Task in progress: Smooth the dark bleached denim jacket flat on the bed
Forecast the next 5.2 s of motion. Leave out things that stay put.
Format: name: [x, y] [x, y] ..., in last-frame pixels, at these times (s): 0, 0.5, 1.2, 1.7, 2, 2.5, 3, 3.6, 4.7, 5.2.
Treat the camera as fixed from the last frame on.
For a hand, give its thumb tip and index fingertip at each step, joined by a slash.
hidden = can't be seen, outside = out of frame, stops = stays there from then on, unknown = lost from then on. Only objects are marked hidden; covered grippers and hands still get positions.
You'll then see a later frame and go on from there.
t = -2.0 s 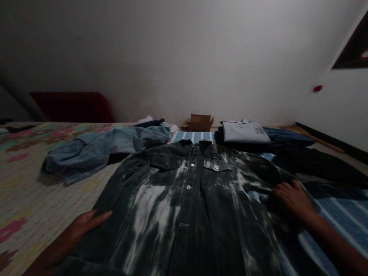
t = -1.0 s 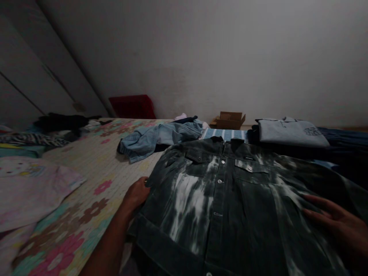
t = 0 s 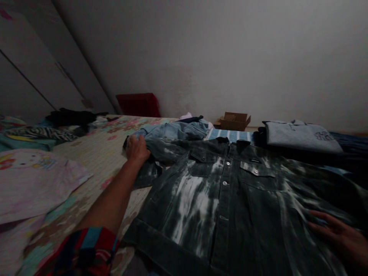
left hand: [145, 146]/[143, 139] [174, 178]/[172, 185] [157, 197]/[157, 194] [172, 183]/[171, 175] [242, 201]/[243, 189] [251, 203]/[244, 184] [251, 202]/[244, 183] [250, 206]/[241, 185] unknown
right hand: [309, 221]/[306, 214] [310, 219]/[307, 211] [316, 243]/[305, 241] [306, 208]/[300, 214] [294, 189]/[293, 195] [295, 193]/[302, 202] [258, 200]/[260, 186] [268, 215]/[275, 198] [218, 184]/[219, 177] [215, 190]/[220, 179]

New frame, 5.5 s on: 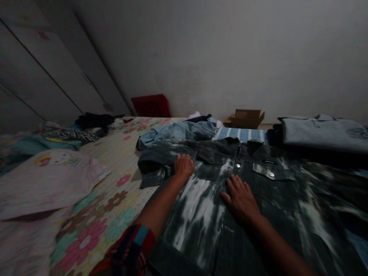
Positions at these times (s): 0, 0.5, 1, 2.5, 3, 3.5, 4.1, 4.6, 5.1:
left hand: [192, 161]/[191, 161] [193, 159]/[188, 159] [189, 158]/[185, 159] [211, 191]/[208, 178] [196, 195]/[193, 178] [221, 210]/[219, 193] [222, 214]/[215, 194] [217, 201]/[210, 186] [208, 198]/[202, 182]
right hand: [222, 193]/[227, 180] [222, 193]/[227, 180] [222, 193]/[226, 181] [219, 199]/[227, 180] [220, 203]/[227, 181] [220, 199]/[227, 181] [221, 199]/[227, 182] [219, 196]/[225, 179] unknown

